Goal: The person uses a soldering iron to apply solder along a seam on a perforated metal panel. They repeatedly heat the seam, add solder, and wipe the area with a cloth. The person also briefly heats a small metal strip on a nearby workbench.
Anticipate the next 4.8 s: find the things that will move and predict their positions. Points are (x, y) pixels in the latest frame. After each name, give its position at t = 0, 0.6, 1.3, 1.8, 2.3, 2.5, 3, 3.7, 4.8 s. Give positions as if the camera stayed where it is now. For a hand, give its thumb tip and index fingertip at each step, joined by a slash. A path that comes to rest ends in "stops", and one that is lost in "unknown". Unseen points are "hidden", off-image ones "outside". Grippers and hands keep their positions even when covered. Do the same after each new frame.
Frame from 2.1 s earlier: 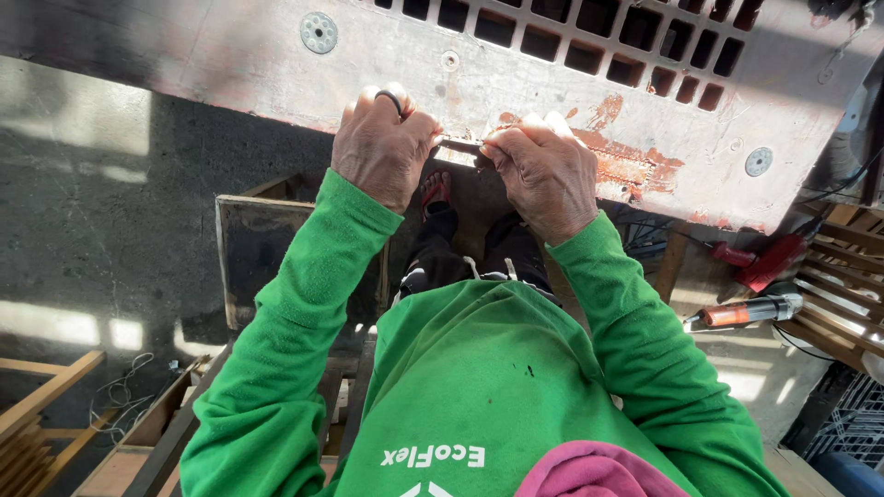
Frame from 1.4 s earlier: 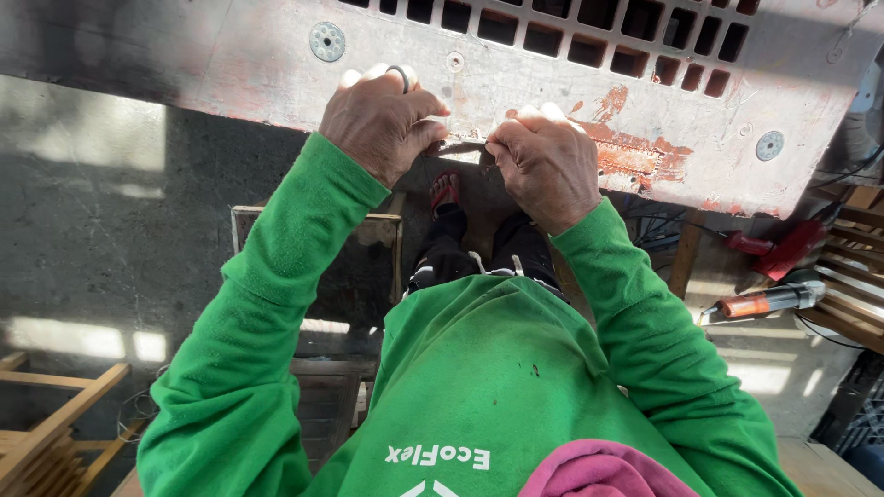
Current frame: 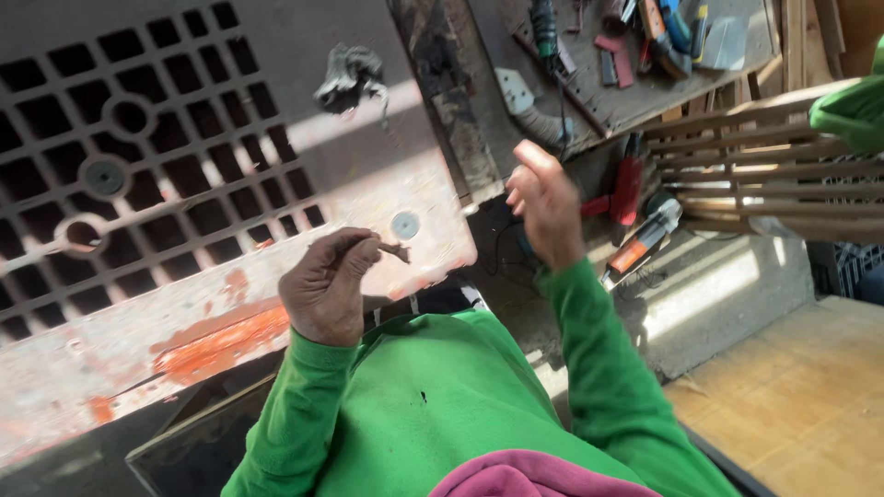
thin reddish filler strip: (388, 248) (441, 163) (505, 146) (532, 140) (521, 143) stops
soldering iron with green and black handle: (544, 28) outside (620, 224) (618, 204) (602, 202) (598, 200) (610, 188) (605, 193) (601, 197)
left hand: (369, 251)/(363, 235) (423, 164)/(420, 152) (547, 121)/(548, 113) (533, 114)/(532, 108) (521, 117)/(517, 112) (516, 118)/(513, 115) (511, 118)/(508, 118) (513, 123)/(509, 121) (517, 122)/(513, 120)
right hand: (518, 177)/(519, 148) outside (598, 299)/(609, 290) (597, 261)/(605, 265) (599, 260)/(610, 261) (600, 257)/(614, 262) (613, 241)/(613, 222) (603, 242)/(611, 232) (594, 249)/(612, 236)

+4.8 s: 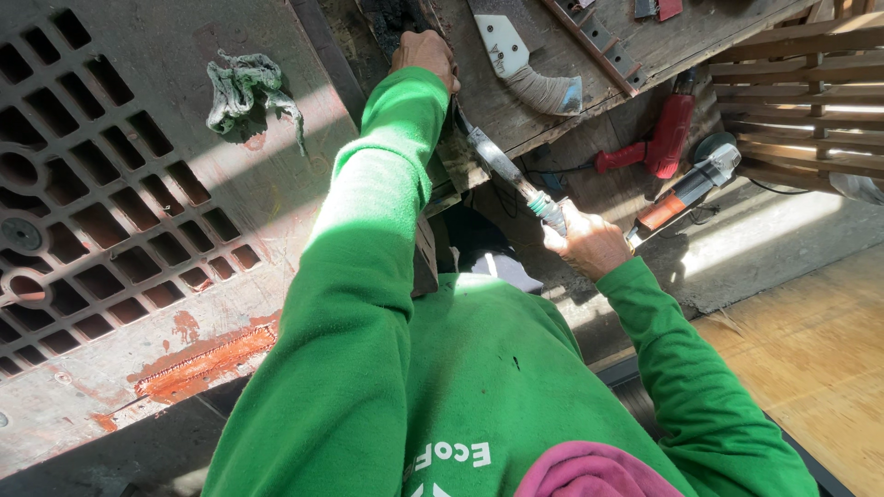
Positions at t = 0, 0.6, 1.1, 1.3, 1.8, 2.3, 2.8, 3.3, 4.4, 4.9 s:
thin reddish filler strip: (457, 109) (458, 110) (459, 109) (460, 110) (459, 110) (459, 112) (459, 113) (457, 111) hidden (456, 140)
soldering iron with green and black handle: (529, 192) (531, 191) (533, 190) (533, 190) (534, 190) (536, 189) (536, 188) (536, 186) (546, 220) (547, 199)
left hand: (451, 77)/(449, 72) (451, 77)/(447, 70) (450, 77)/(448, 68) (451, 79)/(447, 62) (452, 77)/(448, 67) (450, 79)/(448, 71) (450, 80)/(447, 70) (450, 77)/(448, 68) (443, 114)/(437, 104) (442, 160)/(439, 156)
right hand: (541, 235)/(567, 217) (546, 236)/(567, 196) (549, 232)/(571, 206) (549, 238)/(571, 193) (551, 233)/(570, 190) (557, 230)/(574, 189) (555, 236)/(573, 189) (554, 230)/(572, 186) (525, 286)/(549, 262) (559, 244)/(568, 209)

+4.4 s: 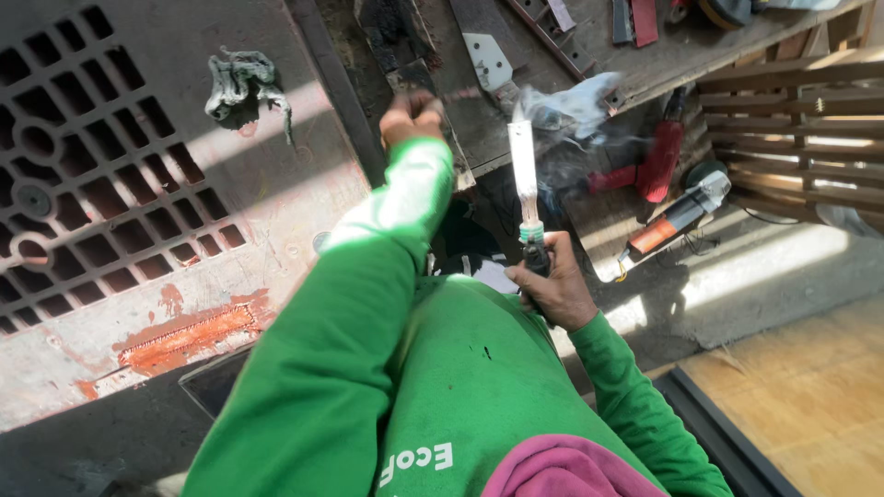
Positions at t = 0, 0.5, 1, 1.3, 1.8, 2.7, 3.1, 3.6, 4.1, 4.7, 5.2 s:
thin reddish filler strip: hidden (449, 138) (448, 147) (447, 152) (450, 148) (452, 157) (448, 151) (450, 153) (445, 153) (446, 161) (445, 165)
soldering iron with green and black handle: (530, 210) (530, 188) (523, 185) (519, 194) (521, 188) (515, 192) (518, 180) (522, 185) (519, 180) (521, 194) (520, 196)
left hand: (437, 112)/(432, 103) (436, 156)/(434, 152) (442, 160)/(440, 158) (441, 162)/(441, 161) (445, 161)/(441, 158) (449, 168)/(446, 171) (448, 168)/(444, 169) stops
right hand: (510, 271)/(533, 251) (541, 231)/(551, 199) (542, 229)/(548, 201) (536, 233)/(539, 189) (539, 227)/(541, 180) (532, 226)/(532, 186) (539, 222)/(542, 188) (544, 223)/(545, 181) (543, 221)/(546, 188) (549, 232)/(546, 188) (547, 232)/(542, 184)

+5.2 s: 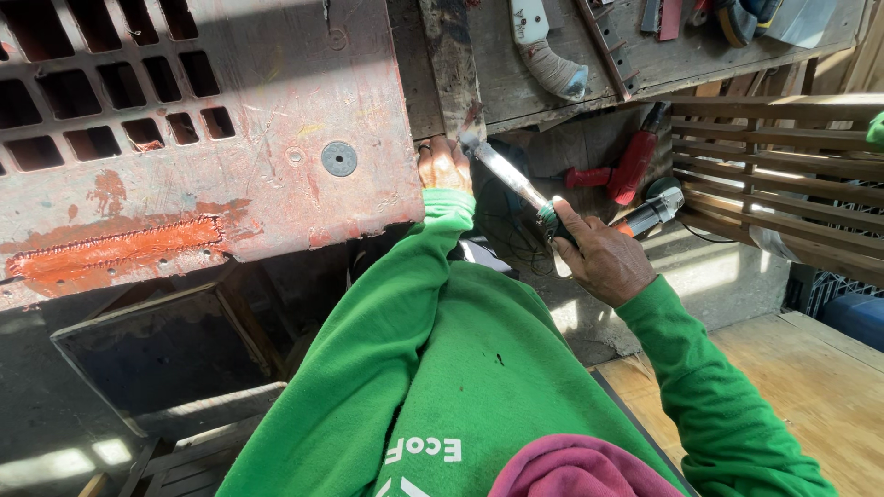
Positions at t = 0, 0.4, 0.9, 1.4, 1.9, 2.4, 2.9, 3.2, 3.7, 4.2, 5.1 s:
thin reddish filler strip: (459, 144) (460, 141) (458, 144) (468, 136) (468, 129) (466, 134) (517, 205) (431, 276) (251, 304) (254, 324) (376, 227)
soldering iron with green and black handle: (535, 197) (538, 196) (538, 197) (546, 181) (552, 172) (546, 167) (529, 136) (500, 97) (518, 73) (526, 86) (520, 48)
small flat reddish rectangular piece: hidden hidden hidden (615, 3) (615, 3) (615, 3) (615, 3) (615, 3) (615, 3) (615, 3) outside
left hand: (455, 145)/(451, 147) (455, 148)/(449, 155) (452, 148)/(451, 152) (455, 150)/(454, 149) (466, 152)/(459, 154) (467, 151)/(461, 154) (503, 239)/(492, 237) (415, 313)/(403, 313) (266, 339)/(255, 340) (253, 363)/(244, 364) (351, 270)/(341, 255)
right hand: (553, 241)/(559, 191) (555, 241)/(560, 190) (555, 240)/(559, 187) (561, 225)/(569, 175) (564, 211)/(576, 178) (559, 206)/(568, 166) (535, 195)/(534, 170) (502, 154)/(508, 111) (518, 131)/(534, 82) (542, 150)/(560, 93) outside

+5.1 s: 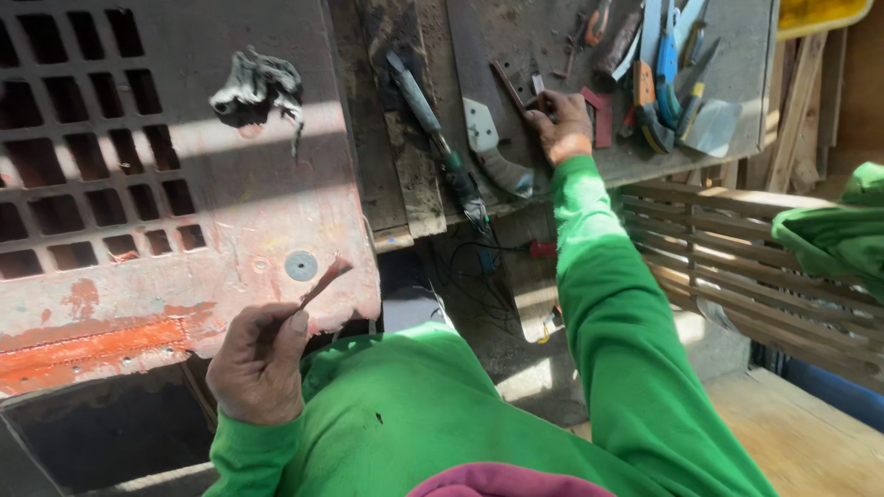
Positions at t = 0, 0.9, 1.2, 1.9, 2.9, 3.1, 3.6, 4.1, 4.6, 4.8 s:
thin reddish filler strip: (322, 286) outside outside hidden outside outside (28, 401) outside outside (12, 422)
small flat reddish rectangular piece: (539, 90) (138, 394) (24, 432) (50, 397) (127, 385) (147, 409) (72, 440) (60, 416) stops
left hand: (299, 324)/(290, 311) outside outside outside outside outside (16, 408)/(4, 407) outside (29, 419)/(16, 410) (40, 411)/(30, 402)
right hand: (535, 108)/(548, 88) (158, 394)/(158, 383) (33, 435)/(23, 428) (40, 399)/(36, 381) (129, 374)/(123, 354) (156, 402)/(150, 388) (51, 439)/(60, 426) (45, 421)/(51, 414) (19, 421)/(33, 407) (23, 421)/(44, 406)

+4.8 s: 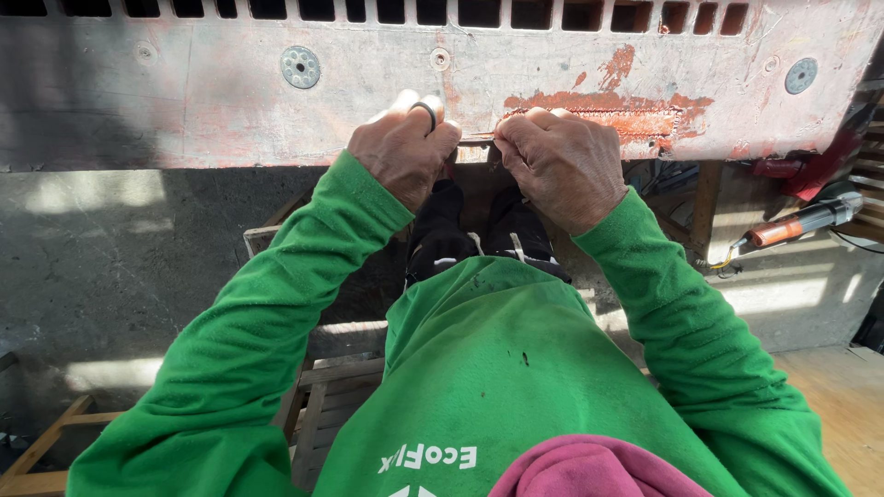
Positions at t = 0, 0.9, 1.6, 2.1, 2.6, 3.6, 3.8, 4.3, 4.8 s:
thin reddish filler strip: (475, 138) (475, 138) (463, 147) (455, 146) (458, 146) (454, 153) stops
small flat reddish rectangular piece: (495, 156) (559, 183) (480, 163) (481, 160) (482, 161) (594, 223) (659, 249) outside hidden
left hand: (445, 150)/(440, 137) (448, 149)/(446, 133) (447, 136)/(447, 135) (429, 137)/(426, 135) (436, 135)/(427, 131) (466, 147)/(439, 99) (636, 264)/(646, 209) outside outside
right hand: (485, 141)/(498, 134) (553, 162)/(551, 159) (471, 145)/(487, 139) (473, 140)/(489, 136) (472, 138)/(487, 135) (608, 191)/(599, 175) (695, 223)/(697, 201) outside (879, 69)/outside

